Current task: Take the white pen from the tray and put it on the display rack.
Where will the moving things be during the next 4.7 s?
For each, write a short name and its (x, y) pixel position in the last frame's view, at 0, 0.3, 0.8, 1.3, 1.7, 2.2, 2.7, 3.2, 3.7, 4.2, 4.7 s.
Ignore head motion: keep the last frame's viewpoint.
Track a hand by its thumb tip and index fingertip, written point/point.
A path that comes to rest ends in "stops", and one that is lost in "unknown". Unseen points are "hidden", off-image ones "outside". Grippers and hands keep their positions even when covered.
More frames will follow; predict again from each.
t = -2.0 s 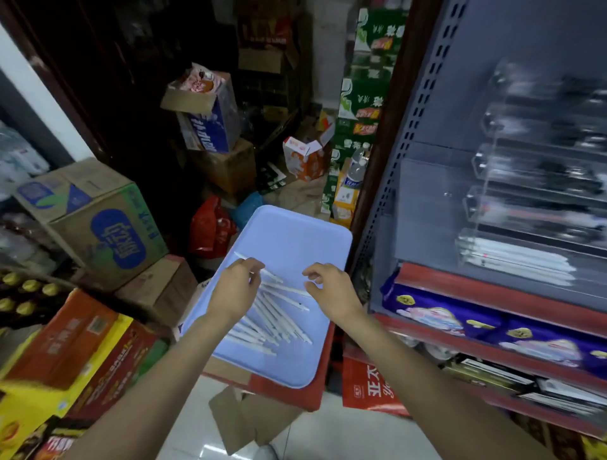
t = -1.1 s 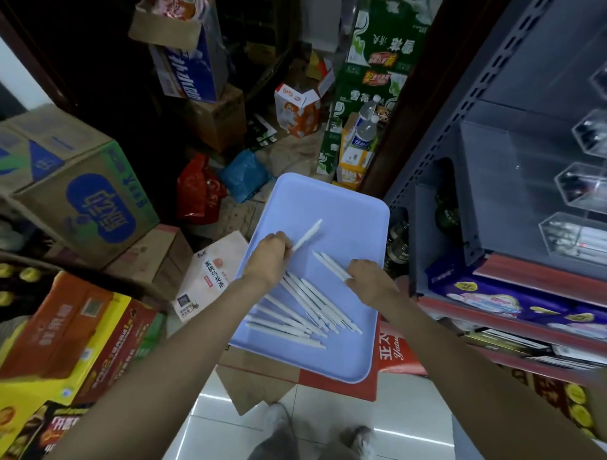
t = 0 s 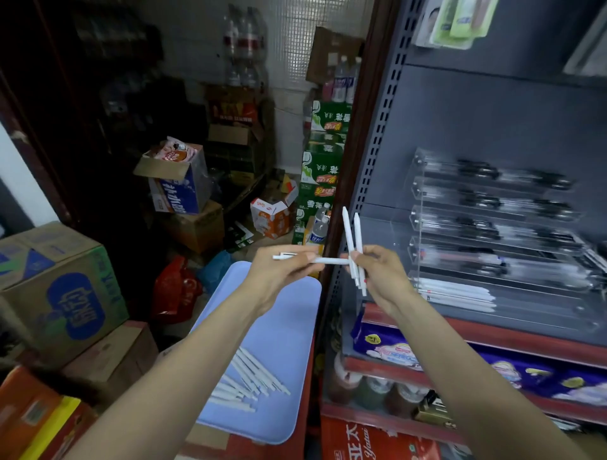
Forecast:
white pen with blue tip: (311, 259) (339, 262) (328, 222) (375, 228) (434, 231) (506, 244) (517, 255) (523, 254) (545, 281) (523, 260) (528, 262)
first bunch of white pens: (355, 248) (378, 239) (379, 232) (396, 226) (459, 227) (542, 262) (546, 282) (539, 286) (576, 286) (568, 307) (539, 310)
left hand: (312, 255)/(316, 248) (325, 256)/(342, 257) (311, 236)/(326, 244) (385, 238)/(380, 250) (435, 252)/(432, 259) (499, 265)/(492, 275) (509, 271)/(511, 275) (516, 273)/(514, 275) (531, 291)/(525, 301) (514, 271)/(517, 275) (518, 275)/(518, 277)
right hand: (351, 253)/(349, 254) (374, 243)/(374, 244) (369, 235)/(377, 231) (380, 235)/(383, 229) (434, 239)/(436, 239) (572, 276)/(576, 273) (575, 307)/(565, 304) (588, 309)/(547, 303) (601, 288)/(589, 277) (578, 297)/(571, 287) (572, 306)/(540, 302)

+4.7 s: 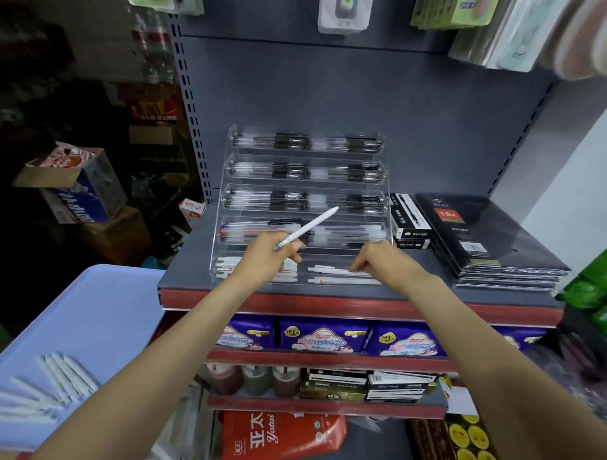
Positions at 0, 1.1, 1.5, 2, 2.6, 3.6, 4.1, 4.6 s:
white pen with blue tip: (306, 228) (340, 270) (321, 269) hidden hidden hidden hidden hidden
second bunch of white pens: (73, 376) (73, 376) (73, 376) (73, 376) (51, 372) (41, 304) (187, 230) (297, 238)
left hand: (298, 241)/(303, 244) (319, 261)/(321, 261) (298, 256)/(303, 252) (32, 322)/(45, 316) (28, 384)/(47, 349) (48, 288)/(64, 295) (188, 245)/(182, 250) (292, 249)/(272, 260)
right hand: (373, 265)/(351, 265) (365, 266)/(352, 267) (334, 260)/(322, 256) (86, 321)/(78, 321) (64, 386)/(68, 378) (45, 309)/(55, 317) (214, 231)/(220, 230) (345, 243)/(350, 234)

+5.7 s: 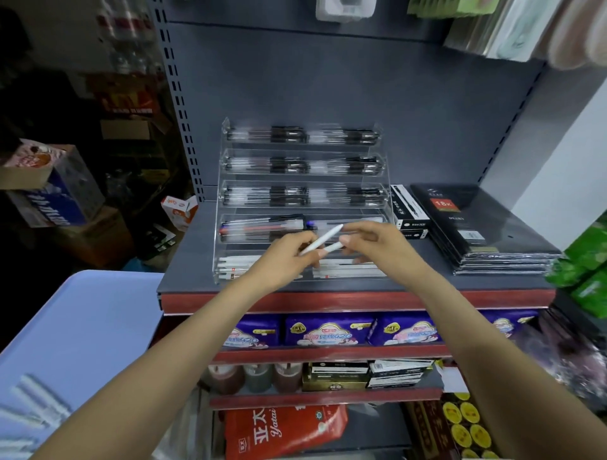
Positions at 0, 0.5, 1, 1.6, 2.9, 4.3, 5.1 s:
second bunch of white pens: (324, 243) (321, 242) (305, 232) (338, 247) (325, 264) hidden hidden
third bunch of white pens: (40, 400) (40, 400) (40, 400) (40, 400) (40, 400) outside (265, 238)
left hand: (324, 249)/(323, 254) (312, 249)/(314, 250) (296, 236)/(299, 246) (324, 252)/(324, 242) (145, 280)/(151, 274) (2, 346)/outside (255, 244)/(250, 254)
right hand: (342, 239)/(337, 232) (360, 247)/(356, 243) (368, 260)/(360, 260) (353, 244)/(350, 241) (181, 278)/(175, 276) outside (307, 245)/(309, 239)

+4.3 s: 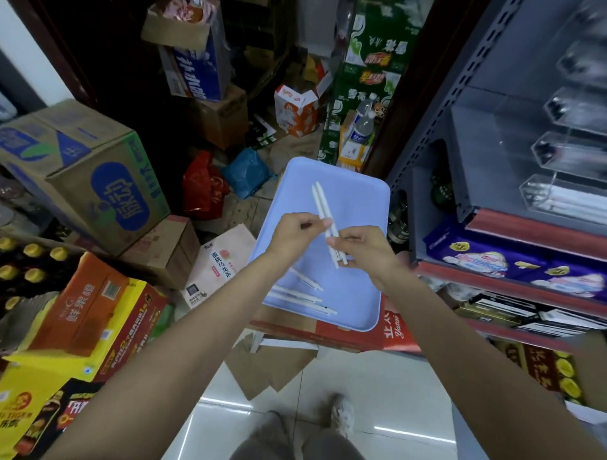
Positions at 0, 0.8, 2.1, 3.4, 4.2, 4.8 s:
third bunch of white pens: (328, 225) outside outside outside hidden hidden
fourth bunch of white pens: (301, 295) (301, 295) (301, 295) (301, 295) (301, 295) (295, 277)
left hand: (331, 220)/(324, 236) outside outside (549, 206)/(541, 198) (266, 279)/(269, 274) (273, 271)/(271, 259)
right hand: (326, 238)/(334, 248) outside outside (584, 214)/(570, 202) (307, 292)/(311, 271) (309, 294)/(317, 286)

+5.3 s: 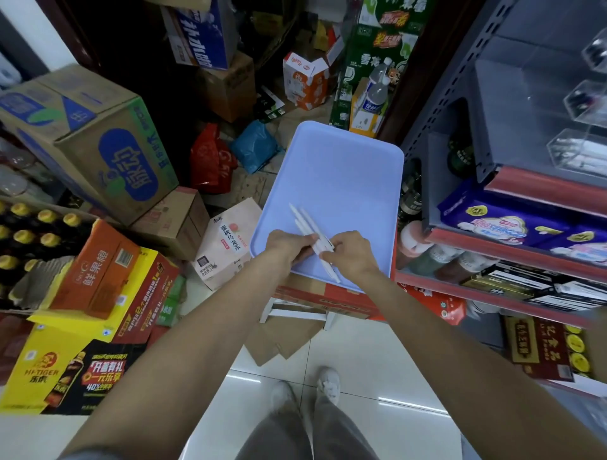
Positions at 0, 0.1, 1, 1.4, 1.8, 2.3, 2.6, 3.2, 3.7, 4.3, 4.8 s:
fourth bunch of white pens: (314, 241) (321, 229) (316, 211) (365, 179) (599, 114) outside outside outside outside outside outside
left hand: (316, 238)/(312, 245) (327, 226)/(324, 233) (321, 203)/(323, 207) (363, 180)/(362, 192) (579, 137)/(571, 140) outside outside outside outside outside outside
right hand: (322, 253)/(330, 257) (331, 245)/(339, 251) (356, 217)/(358, 213) (382, 184)/(376, 179) outside outside outside outside outside outside outside

